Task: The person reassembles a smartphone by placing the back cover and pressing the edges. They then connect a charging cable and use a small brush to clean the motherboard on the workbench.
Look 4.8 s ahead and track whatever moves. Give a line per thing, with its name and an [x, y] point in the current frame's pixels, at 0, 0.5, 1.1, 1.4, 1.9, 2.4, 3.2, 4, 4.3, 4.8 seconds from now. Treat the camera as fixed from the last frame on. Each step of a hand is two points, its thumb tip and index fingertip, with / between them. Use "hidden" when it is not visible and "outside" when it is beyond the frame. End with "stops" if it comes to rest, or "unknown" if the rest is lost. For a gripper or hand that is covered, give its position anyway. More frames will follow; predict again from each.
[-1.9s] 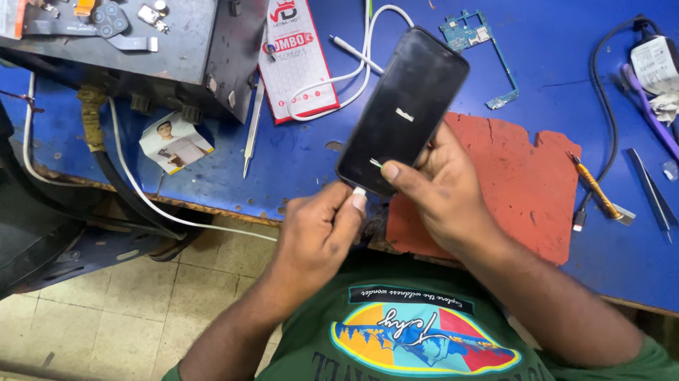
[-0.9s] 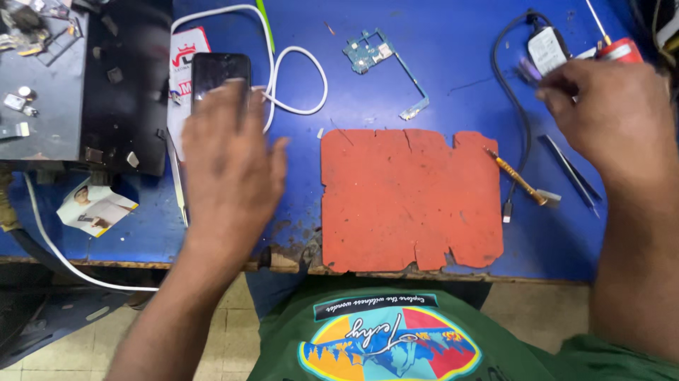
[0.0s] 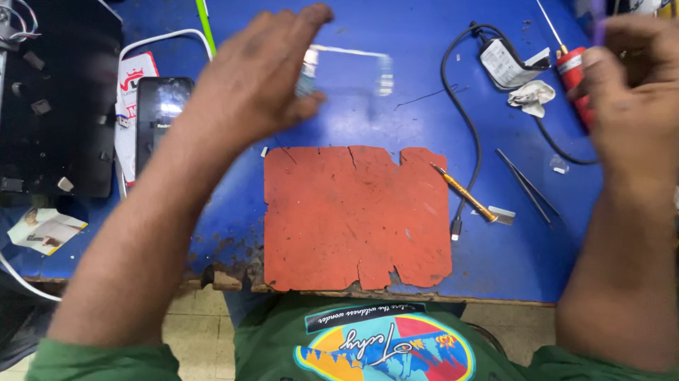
blue phone motherboard: [311, 70] [366, 187] [373, 174] [372, 173] [365, 172] [365, 174] [363, 172] [359, 175] stops
purple toothbrush: [598, 26] [402, 161] [390, 163] [392, 163] [391, 163] [391, 167] [379, 172] [357, 177] [352, 186] [356, 179]
left hand: [320, 104]/[331, 18] [349, 222]/[373, 158] [353, 209]/[366, 154] [354, 202]/[365, 150] [358, 205]/[356, 148] [346, 212]/[361, 144] [339, 171]/[354, 145] [335, 161]/[349, 154] [329, 172]/[344, 159] [334, 165]/[344, 158]
right hand: [590, 51]/[592, 40] [429, 178]/[422, 163] [421, 187]/[406, 176] [424, 186]/[419, 177] [419, 186]/[409, 175] [417, 193]/[406, 184] [416, 194]/[394, 180] [408, 200]/[396, 191] [415, 204]/[398, 194] [412, 198]/[393, 189]

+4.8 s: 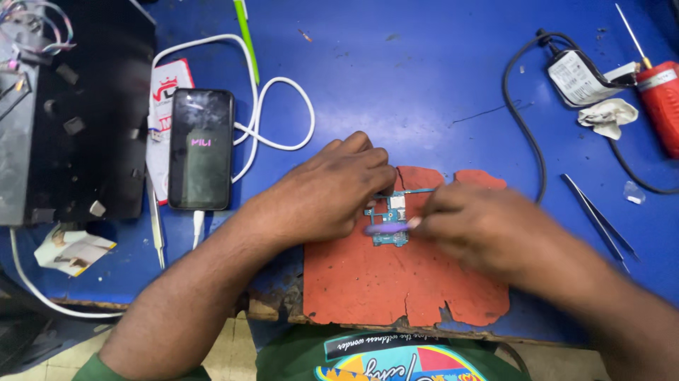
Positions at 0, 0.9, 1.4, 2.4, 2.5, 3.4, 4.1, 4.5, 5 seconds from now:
purple toothbrush: [394, 226] [389, 227] [415, 216] [386, 234] [408, 222] [403, 215] [409, 219] [384, 225] [407, 215]
left hand: [368, 200]/[379, 194] [373, 200]/[382, 196] [364, 197]/[383, 191] [365, 197]/[391, 184] stops
right hand: [449, 240]/[429, 229] [447, 239]/[426, 224] [452, 229]/[432, 214] [451, 237]/[426, 224] [453, 236]/[430, 223] [460, 239]/[427, 218] [459, 234]/[426, 218] [465, 240]/[422, 219] [458, 229]/[425, 209]

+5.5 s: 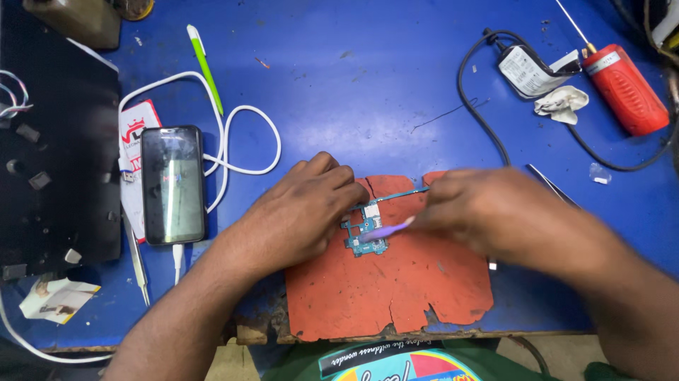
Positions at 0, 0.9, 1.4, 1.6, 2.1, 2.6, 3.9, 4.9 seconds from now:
purple toothbrush: [387, 231] [388, 238] [377, 247] [394, 234] [393, 240] [411, 215] [386, 234] [393, 233]
left hand: [341, 217]/[361, 201] [340, 221]/[359, 202] [340, 220]/[361, 200] [339, 221]/[360, 201] [341, 220]/[361, 200] [342, 219]/[362, 201] [344, 220]/[346, 207] [337, 218]/[356, 208]
right hand: [452, 243]/[407, 227] [452, 242]/[413, 235] [453, 244]/[413, 237] [451, 242]/[416, 232] [463, 242]/[427, 233] [473, 209]/[451, 204] [439, 238]/[412, 223] [437, 238]/[413, 229]

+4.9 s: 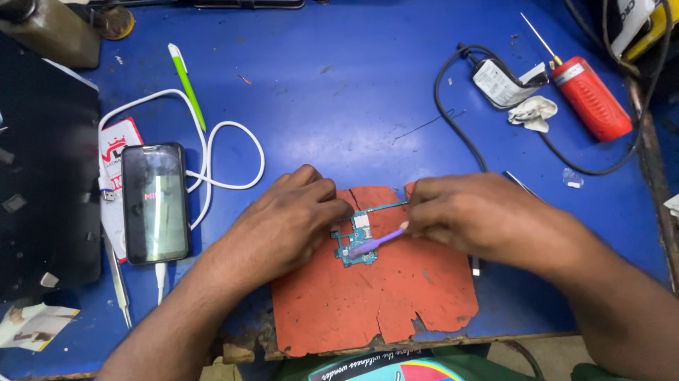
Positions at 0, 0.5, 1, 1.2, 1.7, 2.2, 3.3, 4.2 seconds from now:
purple toothbrush: [380, 241] [352, 256] [390, 233] [364, 251] [379, 237] [366, 245] [377, 243] [379, 241]

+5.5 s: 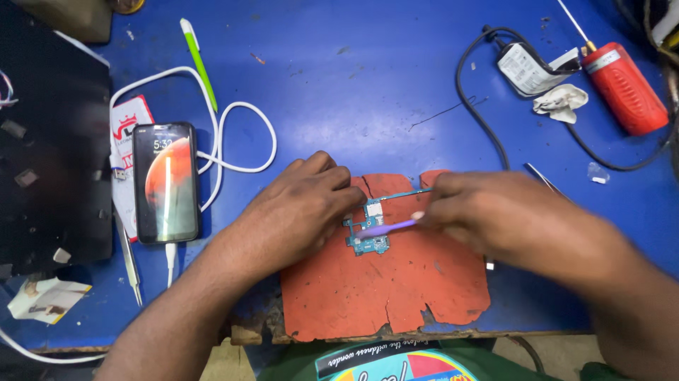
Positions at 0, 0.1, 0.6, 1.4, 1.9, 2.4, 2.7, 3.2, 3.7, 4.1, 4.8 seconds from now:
purple toothbrush: [388, 228] [390, 227] [372, 234] [400, 233] [374, 246] [398, 233] [400, 224] [376, 217] [385, 203] [376, 208] [379, 206]
left hand: [337, 222]/[355, 206] [337, 223]/[356, 208] [339, 220]/[355, 207] [339, 221]/[356, 210] [337, 220]/[355, 208] [343, 219]/[355, 210] [339, 220]/[355, 211] [360, 259]/[358, 206] [362, 266]/[362, 199] stops
right hand: [439, 241]/[415, 226] [440, 237]/[412, 223] [433, 244]/[401, 228] [453, 238]/[425, 230] [450, 246]/[416, 234] [445, 238]/[419, 227] [435, 230]/[411, 217] [437, 222]/[415, 208] [437, 211]/[418, 200] [436, 215]/[414, 203] [436, 216]/[412, 200]

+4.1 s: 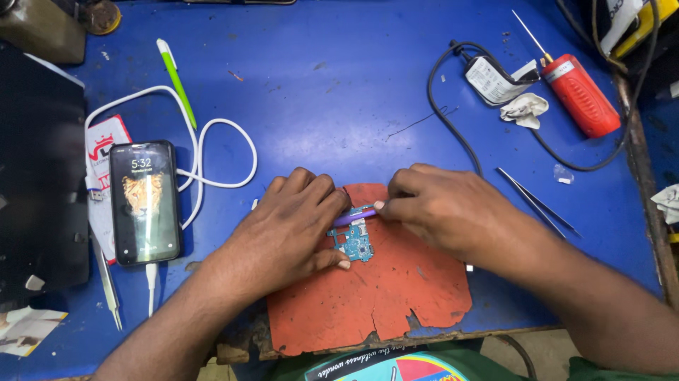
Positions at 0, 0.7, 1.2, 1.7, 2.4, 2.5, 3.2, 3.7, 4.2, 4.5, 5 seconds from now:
purple toothbrush: [358, 216] [360, 214] [361, 212] [378, 213] [365, 235] [373, 237] [389, 236] [364, 253] [394, 233] [389, 214] [372, 255]
left hand: [346, 273]/[345, 206] [345, 273]/[344, 207] [344, 274]/[343, 207] [343, 273]/[343, 210] [343, 275]/[342, 213] [342, 277]/[340, 215] [333, 279]/[340, 213] [314, 263]/[340, 212] [333, 275]/[339, 215] [345, 278]/[348, 211] [332, 258]/[354, 216]
right hand: [415, 220]/[394, 209] [416, 221]/[392, 207] [416, 219]/[395, 204] [425, 226]/[396, 211] [425, 235]/[397, 220] [432, 238]/[404, 225] [438, 242]/[414, 229] [431, 250]/[401, 238] [451, 227]/[426, 218] [442, 199]/[417, 193] [393, 226]/[393, 212]

